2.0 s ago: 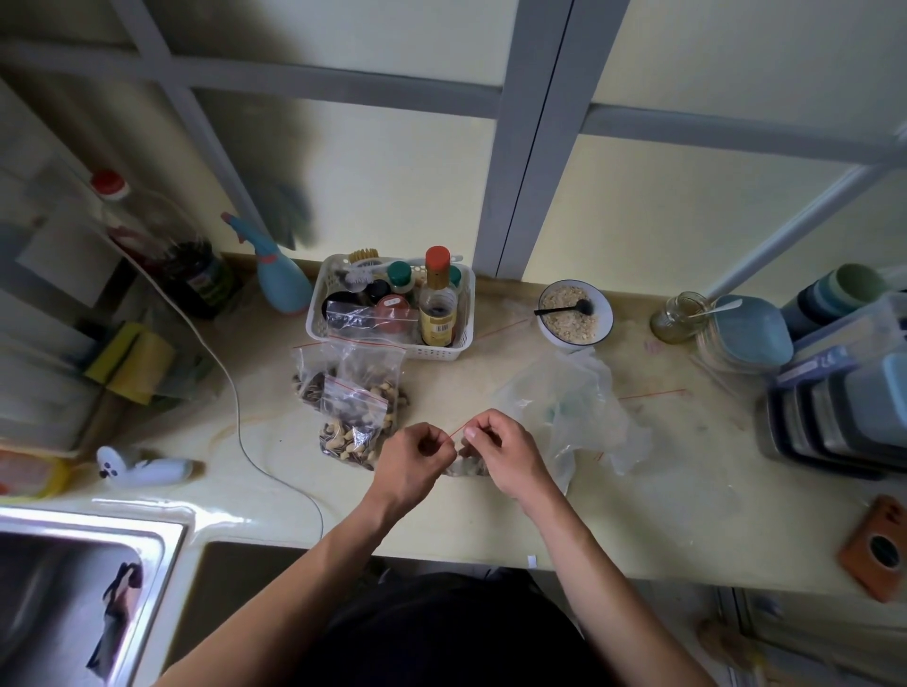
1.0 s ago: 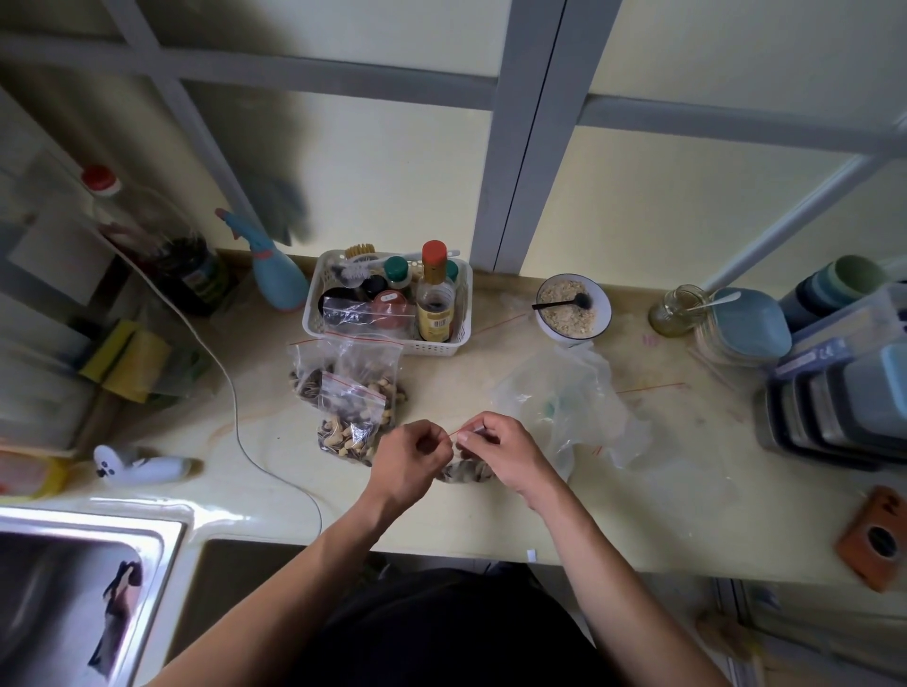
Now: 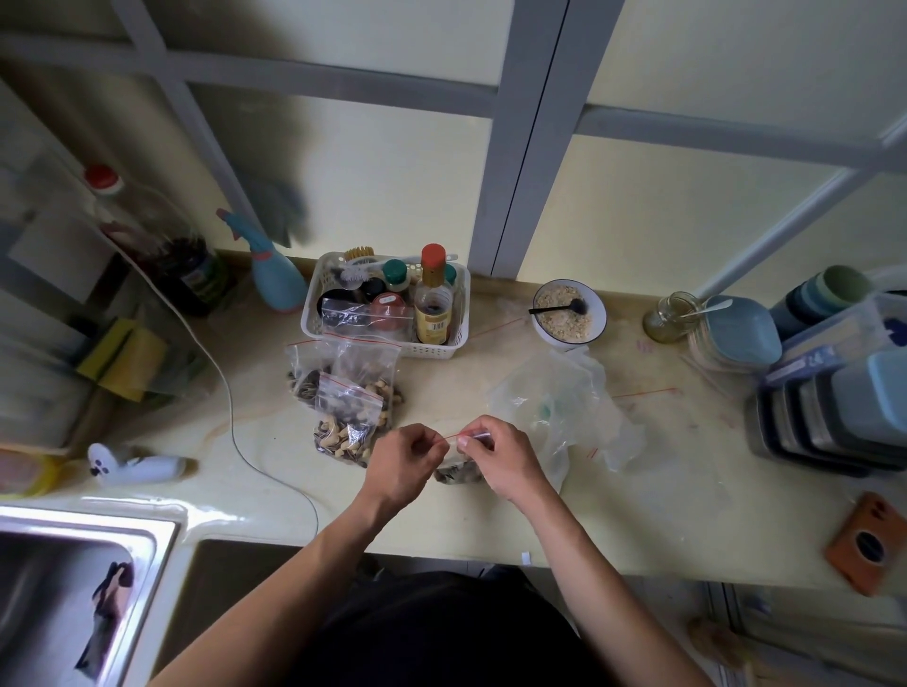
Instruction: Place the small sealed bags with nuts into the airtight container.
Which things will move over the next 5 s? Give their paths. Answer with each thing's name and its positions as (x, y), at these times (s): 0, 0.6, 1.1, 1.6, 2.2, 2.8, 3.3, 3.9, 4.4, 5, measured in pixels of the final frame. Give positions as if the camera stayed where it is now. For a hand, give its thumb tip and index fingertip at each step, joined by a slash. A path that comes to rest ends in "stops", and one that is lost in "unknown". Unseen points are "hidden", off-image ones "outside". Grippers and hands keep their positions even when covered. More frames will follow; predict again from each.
small zip bag of mixed nuts: (459, 463) (462, 463) (467, 458) (496, 444) (452, 455) (459, 450) (449, 444) (438, 395) (426, 371) (433, 371)
left hand: (445, 446)/(441, 455) (444, 449)/(439, 460) (435, 452)/(432, 463) (385, 447)/(387, 459) (452, 433)/(451, 436) (448, 430)/(440, 434) (439, 423)/(421, 433) (403, 367)/(407, 367) (367, 341)/(374, 329) (359, 345)/(360, 337)
right hand: (461, 438)/(460, 441) (472, 436)/(470, 440) (485, 435)/(483, 436) (514, 423)/(512, 424) (460, 432)/(464, 435) (470, 420)/(483, 427) (463, 412)/(494, 426) (456, 378)/(449, 376) (452, 345)/(450, 342) (475, 360)/(470, 347)

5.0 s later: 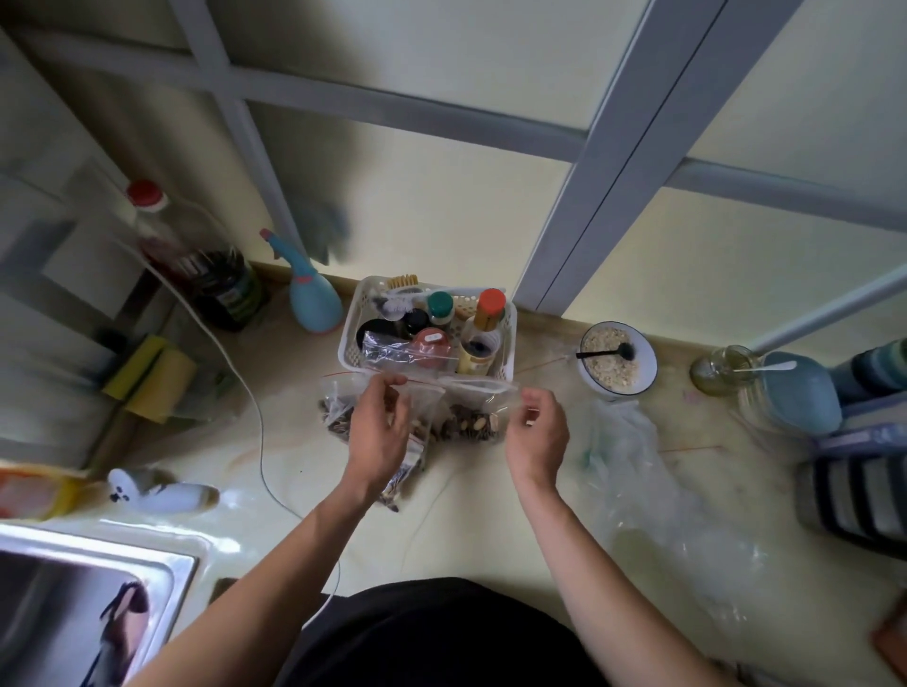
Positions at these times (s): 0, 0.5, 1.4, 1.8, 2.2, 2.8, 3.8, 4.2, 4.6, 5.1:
small zip bag of mixed nuts: (402, 470) (365, 479) (431, 507) (457, 508) (472, 517) (509, 520) (508, 549) (504, 553) (498, 533) (500, 533)
left hand: (405, 391)/(406, 381) (337, 452)/(333, 438) (434, 472)/(442, 503) (430, 448)/(454, 473) (431, 451)/(453, 471) (467, 462)/(495, 481) (500, 497)/(502, 502) (492, 496)/(495, 506) (493, 492)/(489, 501) (501, 492)/(499, 502)
right hand: (523, 411)/(519, 396) (390, 470)/(393, 473) (465, 471)/(442, 491) (490, 465)/(475, 499) (494, 466)/(483, 498) (543, 463)/(519, 488) (521, 476)/(518, 506) (514, 485)/(510, 499) (505, 485)/(502, 494) (511, 487)/(510, 498)

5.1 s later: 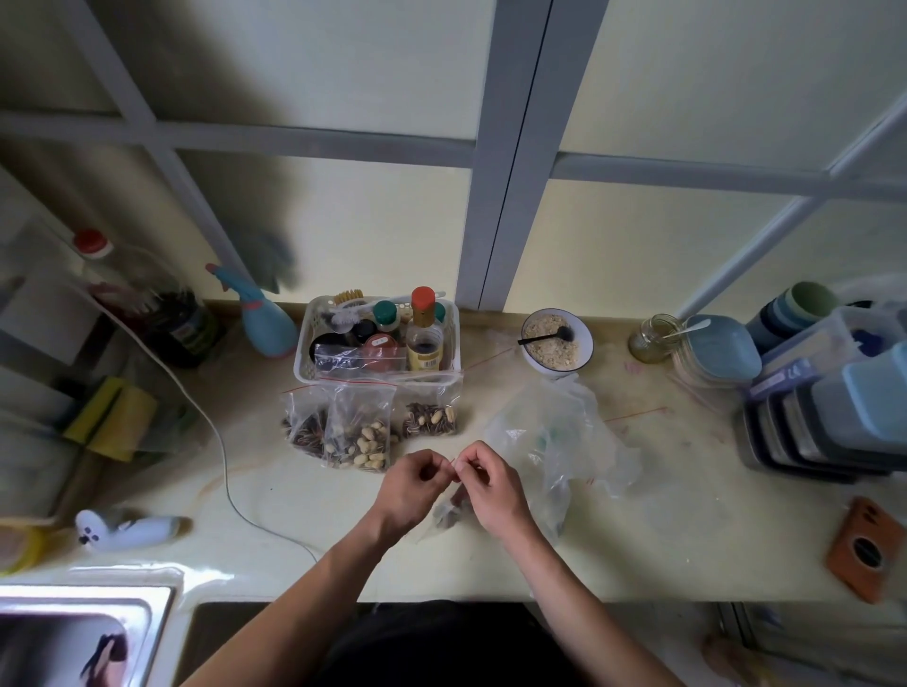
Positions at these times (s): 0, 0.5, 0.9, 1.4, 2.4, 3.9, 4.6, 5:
small zip bag of mixed nuts: (451, 500) (455, 498) (450, 500) (442, 504) (406, 502) (394, 490) (412, 477) (425, 475)
left hand: (455, 469)/(454, 479) (446, 480)/(446, 488) (432, 491)/(433, 500) (411, 505)/(409, 520) (372, 479)/(369, 492) (351, 445)/(373, 469) (386, 418)/(392, 441) (400, 419)/(396, 431)
right hand: (464, 464)/(463, 473) (472, 462)/(468, 468) (469, 463)/(464, 468) (473, 472)/(466, 478) (420, 469)/(429, 462) (426, 446)/(426, 456) (437, 415)/(444, 421) (447, 412)/(451, 415)

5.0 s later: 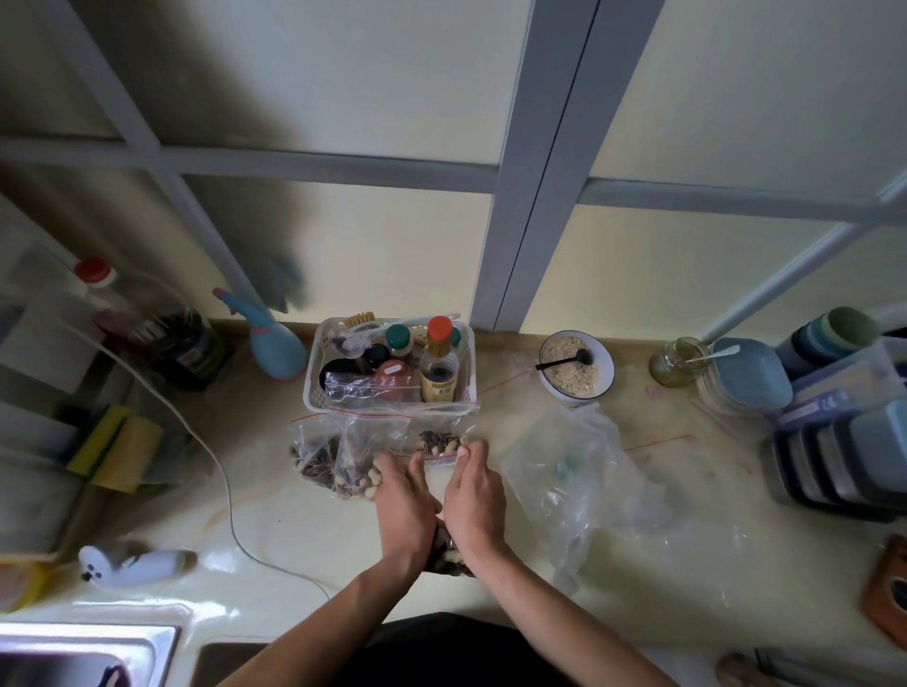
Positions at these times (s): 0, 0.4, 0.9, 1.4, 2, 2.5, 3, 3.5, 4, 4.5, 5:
small zip bag of mixed nuts: (441, 517) (457, 527) (471, 539) (470, 543) (465, 533) (464, 543) (457, 542) (448, 526) (448, 517) (448, 513) (448, 523)
left hand: (415, 457)/(411, 469) (427, 462)/(422, 476) (464, 496)/(445, 502) (464, 504)/(460, 541) (459, 530)/(450, 562) (465, 539)/(449, 522) (441, 487)/(457, 535) (413, 476)/(435, 506) (417, 461)/(428, 473) (412, 463)/(444, 491) (404, 470)/(432, 496)
right hand: (464, 449)/(467, 450) (476, 454)/(472, 465) (472, 514)/(470, 522) (472, 524)/(470, 526) (486, 501)/(478, 505) (461, 508)/(459, 516) (477, 482)/(462, 519) (456, 467)/(456, 503) (468, 458)/(457, 466) (471, 449)/(465, 455) (475, 443)/(456, 475)

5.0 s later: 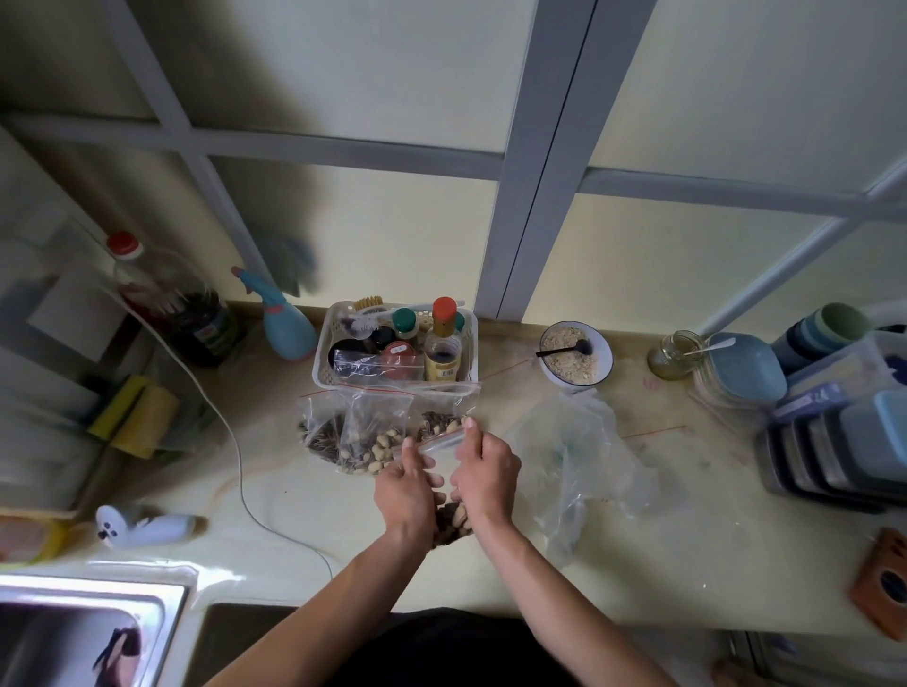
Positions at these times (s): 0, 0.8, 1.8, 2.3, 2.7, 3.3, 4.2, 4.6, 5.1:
small zip bag of mixed nuts: (446, 492) (464, 516) (472, 535) (472, 532) (473, 531) (469, 528) (463, 527) (466, 524) (466, 509)
left hand: (406, 440)/(432, 467) (416, 466)/(456, 487) (462, 485)/(461, 492) (462, 478)/(461, 500) (467, 479)/(469, 497) (462, 490)/(460, 506) (454, 490)/(456, 506) (459, 495)/(458, 512) (451, 503)/(450, 507)
right hand: (475, 416)/(456, 448) (481, 434)/(473, 474) (471, 473)/(471, 484) (469, 474)/(469, 481) (476, 472)/(479, 481) (481, 472)/(481, 483) (471, 472)/(473, 481) (477, 471)/(477, 480) (485, 485)/(481, 482)

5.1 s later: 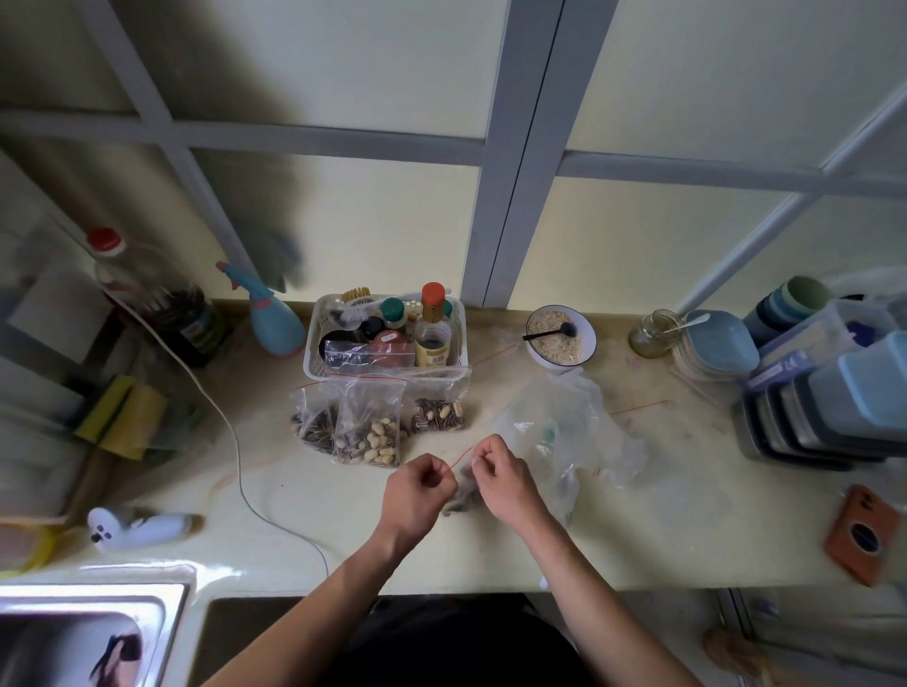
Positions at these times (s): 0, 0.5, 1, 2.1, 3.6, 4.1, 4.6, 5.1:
small zip bag of mixed nuts: (463, 487) (460, 493) (459, 490) (455, 480) (457, 478) (455, 474) (449, 471) (433, 457)
left hand: (449, 482)/(448, 486) (452, 472)/(448, 481) (443, 473)/(442, 482) (432, 460)/(432, 471) (446, 456)/(445, 461) (438, 453)/(440, 459) (430, 454)/(427, 463) (401, 430)/(404, 439)
right hand: (480, 463)/(477, 461) (459, 467)/(460, 468) (457, 471)/(460, 467) (468, 460)/(471, 463) (460, 452)/(463, 453) (473, 449)/(477, 453) (467, 472)/(466, 471) (458, 439)/(450, 451)

